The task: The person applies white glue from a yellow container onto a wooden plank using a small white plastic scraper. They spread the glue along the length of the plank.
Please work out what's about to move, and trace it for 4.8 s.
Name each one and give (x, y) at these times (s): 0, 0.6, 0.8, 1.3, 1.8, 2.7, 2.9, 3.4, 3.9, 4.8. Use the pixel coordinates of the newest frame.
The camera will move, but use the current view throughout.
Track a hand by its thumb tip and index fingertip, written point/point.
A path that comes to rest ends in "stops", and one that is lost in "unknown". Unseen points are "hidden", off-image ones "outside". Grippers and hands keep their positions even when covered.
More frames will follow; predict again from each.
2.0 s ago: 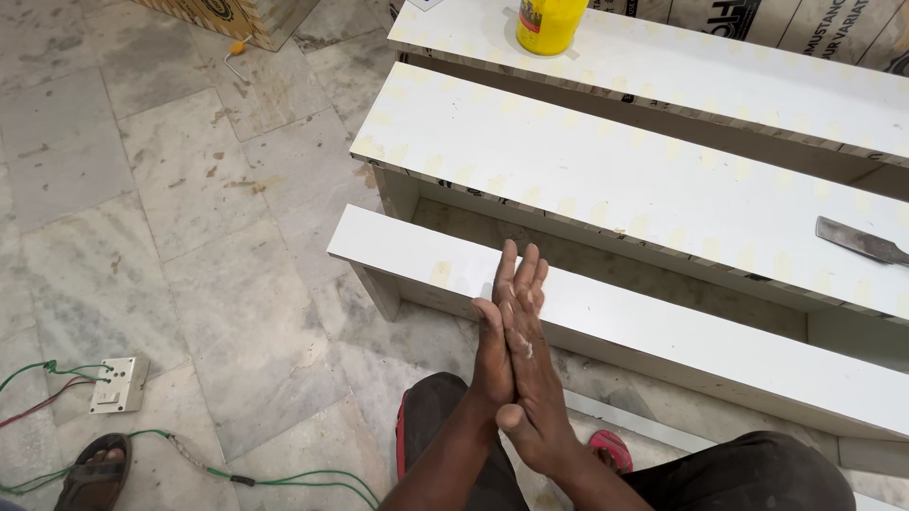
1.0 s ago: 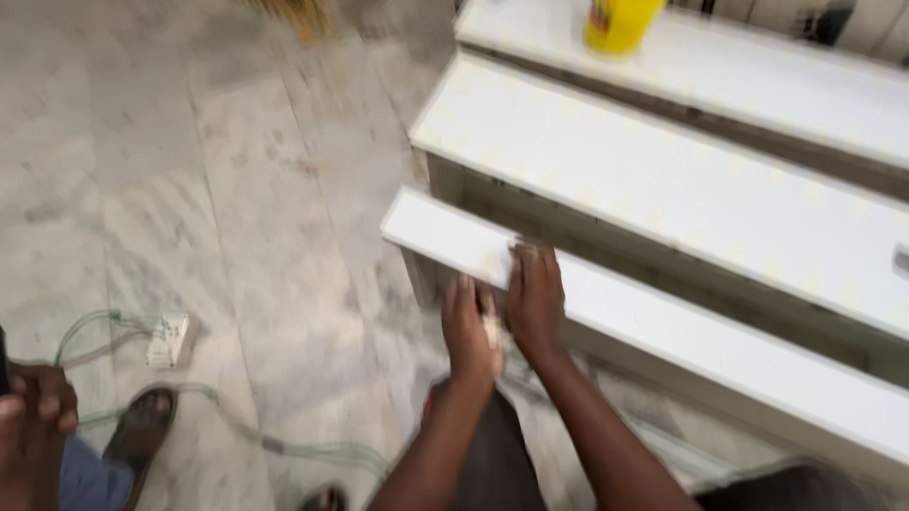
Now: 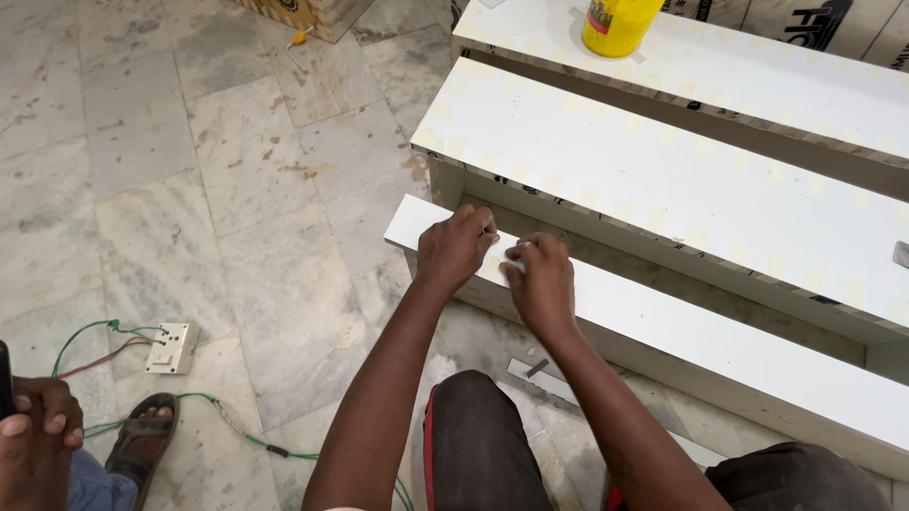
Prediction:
long laminate strip, white with grey back: (668, 321) (668, 321) (668, 321) (668, 321) (668, 321) (668, 321) (668, 321) (706, 383) (748, 366) (756, 355)
small piece of masking tape: (497, 260) (480, 288) (484, 301) (547, 382) (635, 445) hidden hidden hidden hidden hidden
left hand: (496, 237)/(484, 234) (496, 239)/(484, 236) (496, 239)/(483, 237) (494, 242)/(484, 238) (556, 351)/(553, 357) (641, 433)/(673, 434) (661, 438)/(658, 417) (639, 406)/(664, 317) (665, 369)/(689, 288) (623, 301)/(613, 292)
right hand: (507, 268)/(512, 258) (490, 295)/(495, 292) (488, 326)/(489, 316) (540, 412)/(542, 394) (618, 429)/(622, 428) (760, 463)/(768, 426) (777, 466)/(791, 439) outside outside outside

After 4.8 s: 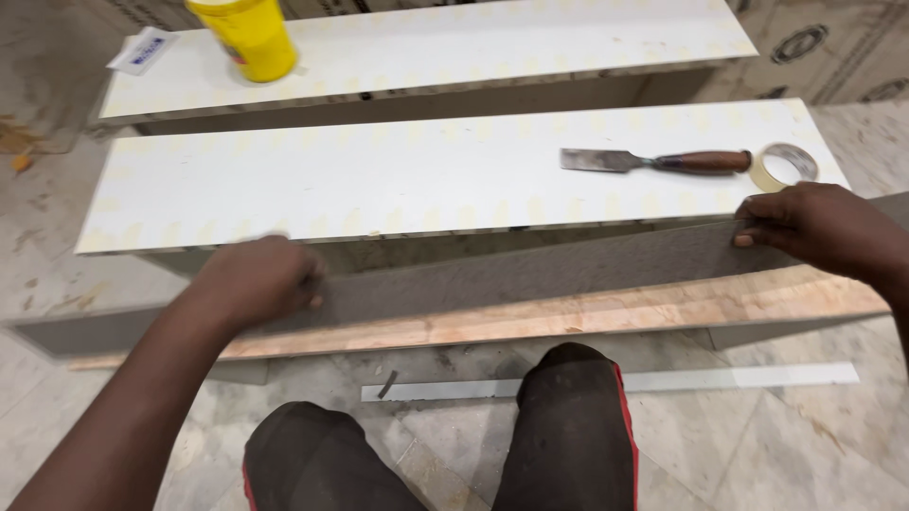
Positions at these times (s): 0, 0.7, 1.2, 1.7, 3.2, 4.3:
long laminate strip, white with grey back: (511, 280) (535, 202) (531, 228) (522, 220) (490, 219) (450, 211)
small piece of masking tape: hidden hidden hidden (414, 273) (546, 307) (547, 296)
left hand: (313, 299)/(307, 294) (292, 177)/(300, 165) (426, 263)/(427, 265) (411, 238)/(417, 247) (549, 267)/(554, 276) (558, 257)/(554, 264)
right hand: (745, 242)/(755, 234) (699, 184)/(705, 183) (656, 207)/(663, 198) (671, 212)/(671, 211) (606, 216)/(618, 207) (561, 208)/(573, 199)

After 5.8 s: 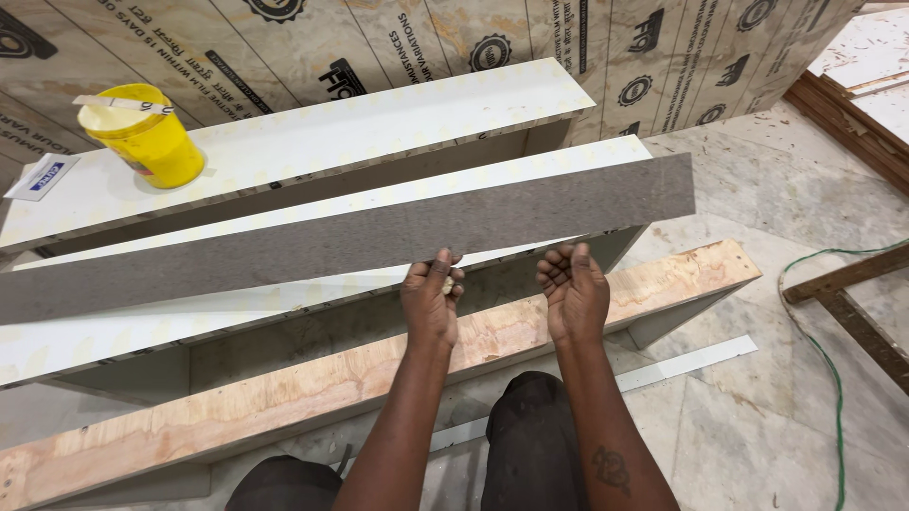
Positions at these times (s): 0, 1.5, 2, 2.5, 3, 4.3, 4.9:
small piece of masking tape: (447, 285) (434, 283) (430, 284) (427, 284) (427, 284) (439, 286) (442, 289)
left hand: (444, 252)/(448, 259) (426, 253)/(429, 262) (423, 254)/(424, 262) (419, 253)/(422, 263) (420, 253)/(422, 264) (431, 256)/(433, 266) (435, 258)/(437, 269)
right hand: (581, 248)/(561, 251) (564, 233)/(561, 237) (600, 225)/(594, 229) (599, 224)/(596, 227) (643, 212)/(635, 216) (648, 218)/(634, 222) (629, 232)/(620, 234)

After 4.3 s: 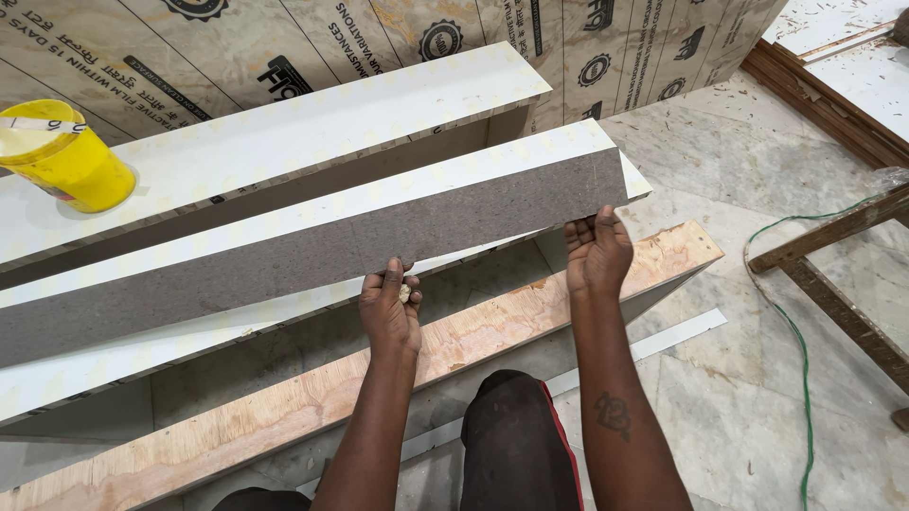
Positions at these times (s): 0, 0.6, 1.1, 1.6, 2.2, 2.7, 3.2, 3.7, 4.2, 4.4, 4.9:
long laminate strip, white with grey back: (308, 260) (312, 261) (322, 258) (323, 258) (308, 274) (315, 248) (300, 259) (342, 248) (369, 215) (356, 209) (356, 209)
small piece of masking tape: (403, 292) (407, 296) (415, 294) (431, 291) (430, 294) (377, 294) (397, 287) (362, 308) (321, 331) (310, 330) (262, 315)
left hand: (393, 263)/(396, 273) (397, 264)/(400, 275) (406, 263)/(409, 273) (422, 259)/(428, 267) (425, 263)/(427, 269) (367, 261)/(368, 267) (390, 250)/(396, 254) (368, 274)/(365, 270) (303, 295)/(314, 299) (289, 296)/(298, 296) (247, 296)/(249, 302)
right hand: (609, 206)/(596, 211) (591, 221)/(583, 224) (583, 217)/(571, 221) (506, 242)/(500, 248) (478, 245)/(479, 248) (498, 215)/(495, 222) (445, 223)/(438, 235) (465, 210)/(460, 224) (490, 182)/(483, 193) (503, 166)/(496, 177) (520, 166)/(517, 176)

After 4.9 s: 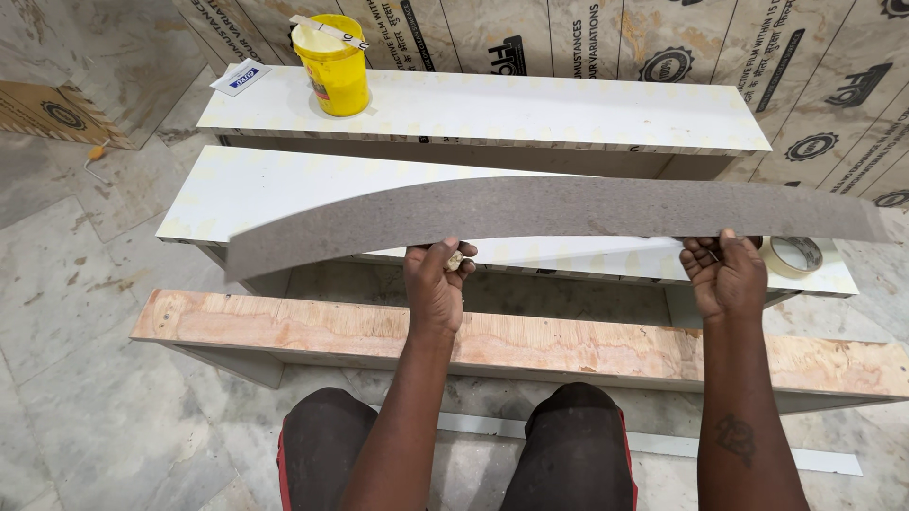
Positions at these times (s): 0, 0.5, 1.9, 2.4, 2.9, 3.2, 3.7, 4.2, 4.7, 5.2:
long laminate strip, white with grey back: (561, 206) (531, 211) (510, 211) stops
small piece of masking tape: (453, 261) hidden (433, 256) (422, 274) (409, 273) (401, 272) (386, 270) hidden hidden hidden
left hand: (451, 240)/(447, 246) (464, 238)/(455, 238) (460, 238)/(462, 243) (427, 237)/(432, 245) (425, 235)/(428, 245) (428, 240)/(434, 248) (382, 237)/(393, 243) (372, 232)/(376, 236) (393, 231)/(396, 237) (370, 232)/(368, 238)
right hand: (728, 232)/(719, 240) (550, 247)/(534, 253) (472, 237)/(473, 242) (476, 238)/(469, 249) (475, 247)/(472, 247) (470, 237)/(462, 249) (478, 232)/(469, 243) stops

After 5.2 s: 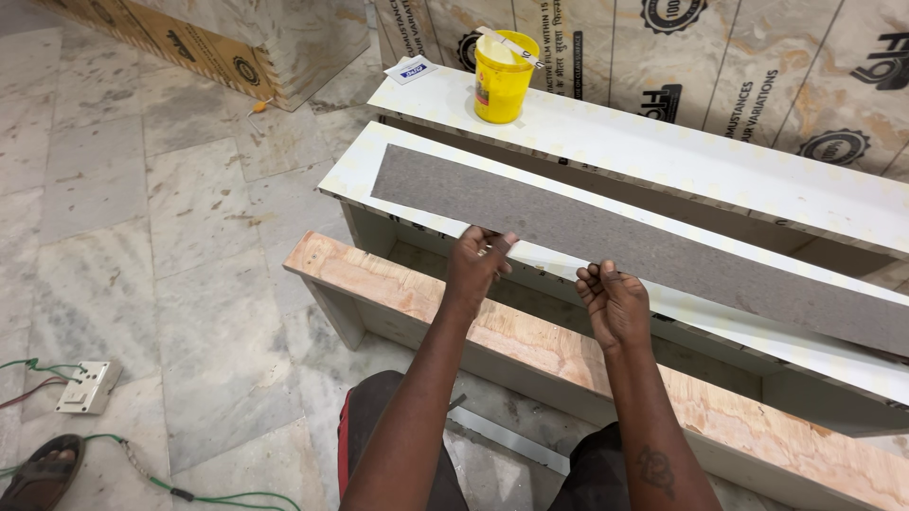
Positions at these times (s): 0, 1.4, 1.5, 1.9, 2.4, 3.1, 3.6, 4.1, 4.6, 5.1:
small piece of masking tape: hidden (441, 242) (444, 243) (445, 251) (455, 261) (431, 244) (420, 239) (408, 234) (396, 229) (435, 240)
left hand: (510, 238)/(505, 242) (443, 205)/(446, 218) (445, 206)/(445, 219) (450, 217)/(453, 221) (467, 233)/(473, 234) (437, 214)/(439, 221) (427, 209)/(428, 221) (404, 203)/(407, 207) (392, 201)/(400, 209) (435, 216)/(435, 224)
right hand: (610, 261)/(597, 270) (607, 266)/(597, 275) (609, 264)/(597, 273) (557, 245)/(544, 252) stops

